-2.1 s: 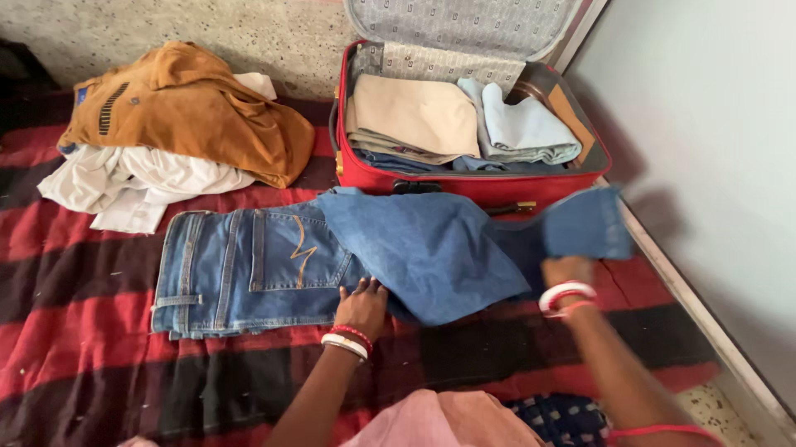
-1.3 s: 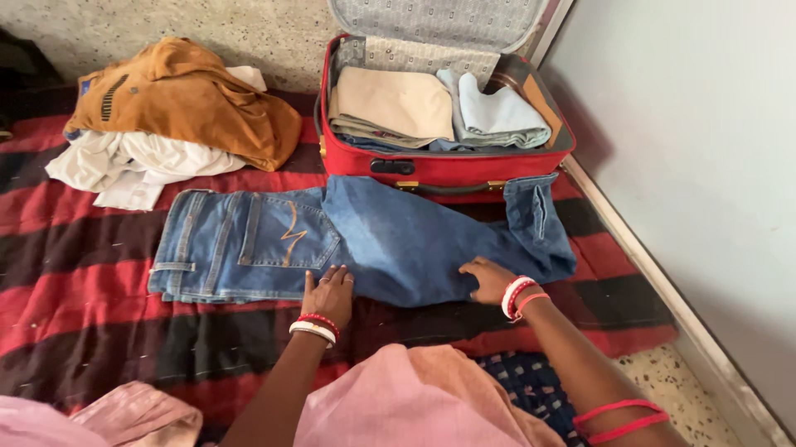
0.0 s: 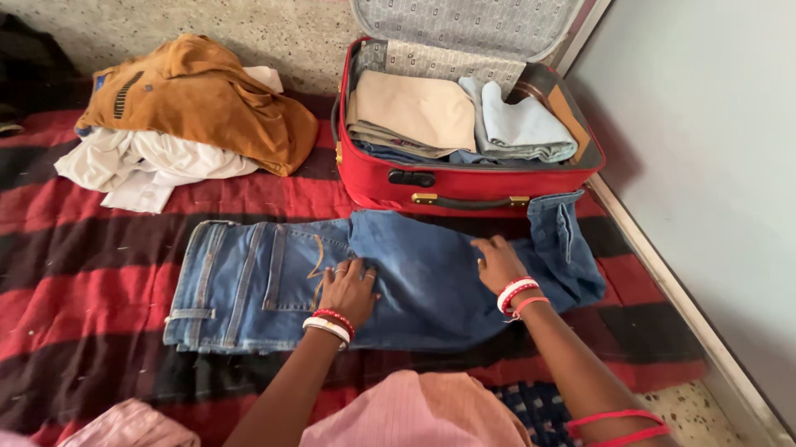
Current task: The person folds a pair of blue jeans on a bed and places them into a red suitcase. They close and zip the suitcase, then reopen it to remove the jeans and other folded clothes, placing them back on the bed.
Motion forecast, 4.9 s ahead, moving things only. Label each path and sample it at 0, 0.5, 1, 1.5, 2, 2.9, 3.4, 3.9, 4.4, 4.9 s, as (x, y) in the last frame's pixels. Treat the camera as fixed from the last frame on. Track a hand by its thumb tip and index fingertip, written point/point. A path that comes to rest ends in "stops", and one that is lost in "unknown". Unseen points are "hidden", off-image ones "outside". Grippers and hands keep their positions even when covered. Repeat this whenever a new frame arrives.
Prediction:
blue jeans: (392, 281) (392, 286) (402, 284) (407, 282) (418, 278) (417, 277) (425, 270) (452, 286) (469, 262) (471, 270)
left hand: (377, 296)/(373, 268) (386, 290)/(372, 263) (386, 287)/(367, 260) (383, 293)/(364, 261) (320, 312)/(294, 273) (258, 291)/(189, 289) (303, 257)/(282, 267) (366, 230)/(377, 250) (415, 296)/(397, 266) (399, 277)/(371, 279)
right hand: (482, 261)/(475, 243) (473, 266)/(487, 246) (506, 252)/(524, 241) (463, 275)/(457, 248) (359, 300)/(362, 267) (356, 325)/(363, 276) (345, 292)/(351, 269) (369, 267)/(367, 247) (484, 257)/(489, 243) (494, 282)/(514, 273)

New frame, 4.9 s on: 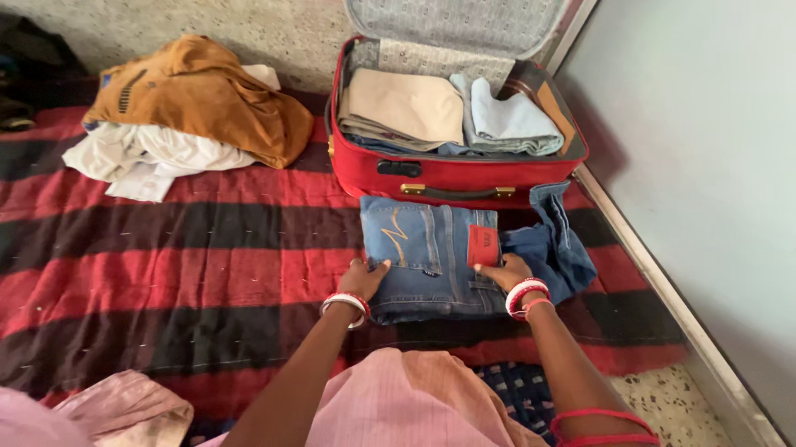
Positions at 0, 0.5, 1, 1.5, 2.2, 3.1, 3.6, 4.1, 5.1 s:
blue jeans: (458, 258) (437, 252) (351, 249) (359, 252) (360, 251) (376, 250) (379, 252) stops
left hand: (388, 264)/(363, 266) (360, 261)/(336, 249) (243, 262)/(225, 249) (332, 275)/(320, 256) (400, 294)/(398, 273) (410, 303)/(409, 270) (408, 307)/(407, 273) (400, 306)/(400, 276) (403, 312)/(402, 278)
right hand: (480, 270)/(499, 262) (448, 269)/(471, 258) (354, 261)/(380, 245) (383, 277)/(396, 266) (490, 272)/(509, 250) (525, 256)/(557, 252) (480, 254)/(488, 255) (517, 270)/(520, 273) (521, 260)/(530, 260)

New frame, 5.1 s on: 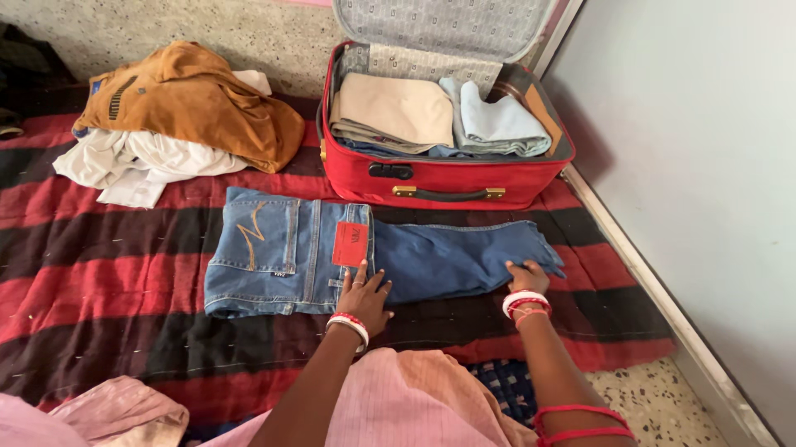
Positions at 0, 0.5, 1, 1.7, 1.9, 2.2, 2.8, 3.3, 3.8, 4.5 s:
blue jeans: (371, 255) (341, 252) (339, 255) (337, 254) (336, 255) (339, 254) (337, 250) (342, 254) (306, 242) (312, 256)
left hand: (391, 316)/(389, 282) (387, 316)/(382, 285) (386, 312)/(376, 276) (390, 317)/(386, 270) (390, 319)/(386, 269) (388, 317)/(376, 273) (369, 316)/(375, 287) (366, 296)/(353, 272) (296, 249)/(310, 260) (288, 259)/(294, 263)
right hand: (508, 260)/(517, 261) (442, 289)/(432, 289) (420, 297)/(411, 294) (409, 294)/(410, 267) (407, 287)/(400, 270) (419, 280)/(419, 262) (443, 285)/(458, 248) (447, 260)/(452, 255) (306, 252)/(325, 225) (357, 278)/(367, 275)

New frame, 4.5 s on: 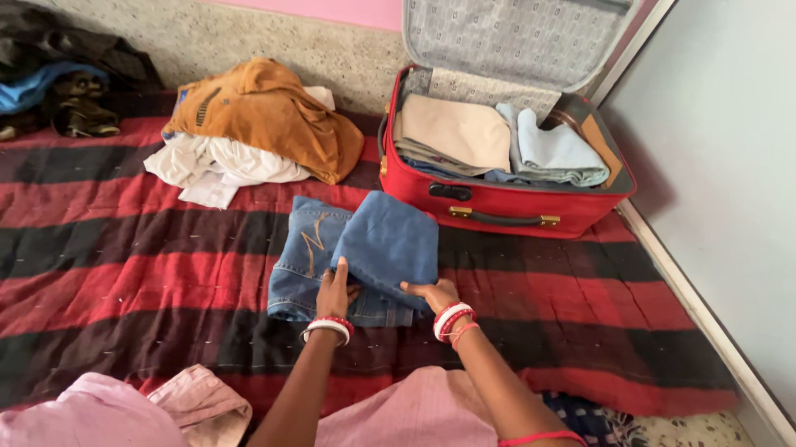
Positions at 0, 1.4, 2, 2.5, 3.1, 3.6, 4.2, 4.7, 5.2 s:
blue jeans: (361, 258) (417, 255) (419, 257) (423, 256) (419, 253) (419, 263) (425, 267) (428, 272) (421, 261)
left hand: (339, 259)/(342, 263) (450, 284)/(437, 250) (455, 276)/(427, 248) (465, 257)/(443, 235) (446, 228)/(440, 195) (432, 277)/(458, 235) (442, 318)/(467, 274) (484, 311)/(451, 259) (424, 246)/(411, 238)
right hand: (403, 283)/(412, 281) (460, 260)/(439, 230) (473, 247)/(470, 229) (487, 243)/(483, 221) (481, 244)/(477, 212) (470, 219)/(462, 230) (477, 243)/(492, 246) (497, 220)/(499, 229) (473, 223)/(478, 208)

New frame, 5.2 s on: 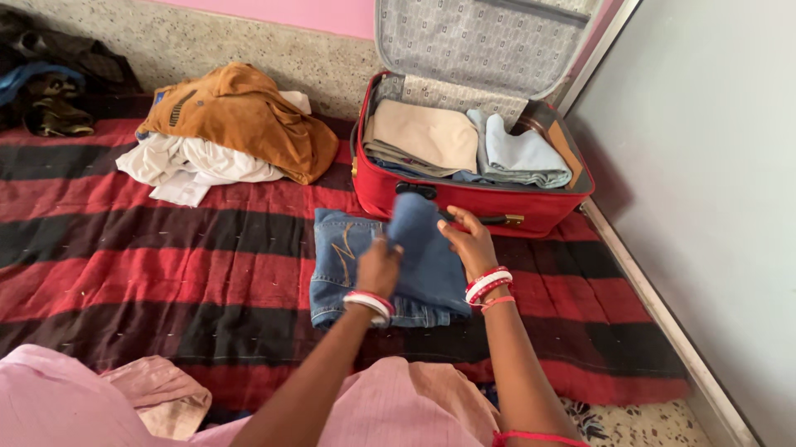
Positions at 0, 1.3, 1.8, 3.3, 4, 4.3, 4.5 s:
blue jeans: (396, 263) (386, 264) (383, 270) (430, 148) stops
left hand: (398, 248)/(387, 242) (346, 266)/(333, 243) (342, 278)/(322, 288) (395, 156)/(383, 141) (400, 165)/(403, 154) (418, 176)/(396, 159) (421, 191)/(394, 162)
right hand: (443, 226)/(448, 212) (434, 275)/(449, 248) (429, 288)/(434, 284) (472, 169)/(477, 157) (461, 175)/(470, 163) (458, 173)/(464, 165) (463, 179)/(466, 169)

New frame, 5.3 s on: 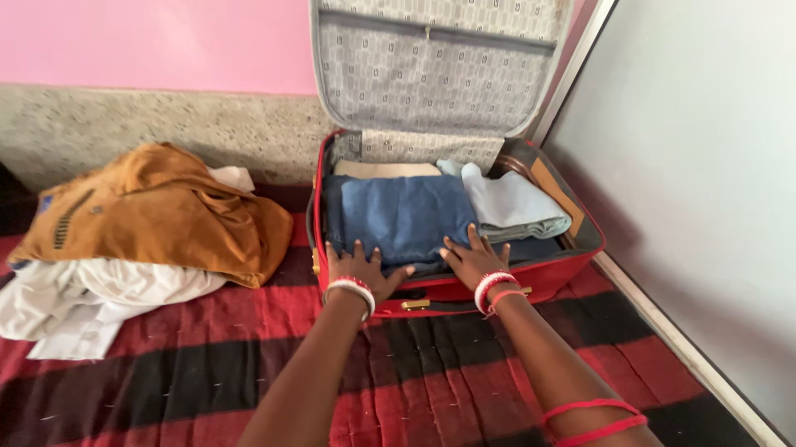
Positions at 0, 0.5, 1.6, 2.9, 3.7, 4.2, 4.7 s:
left hand: (413, 269)/(374, 246) (396, 276)/(366, 244) (387, 199)/(375, 172) (385, 260)/(378, 205) (387, 268)/(374, 232) (378, 184)/(370, 150) (387, 110)/(375, 72)
right hand: (442, 253)/(446, 238) (452, 267)/(453, 246) (446, 193)/(452, 182) (436, 273)/(439, 213) (461, 265)/(451, 238) (440, 180)/(433, 151) (445, 105)/(443, 73)

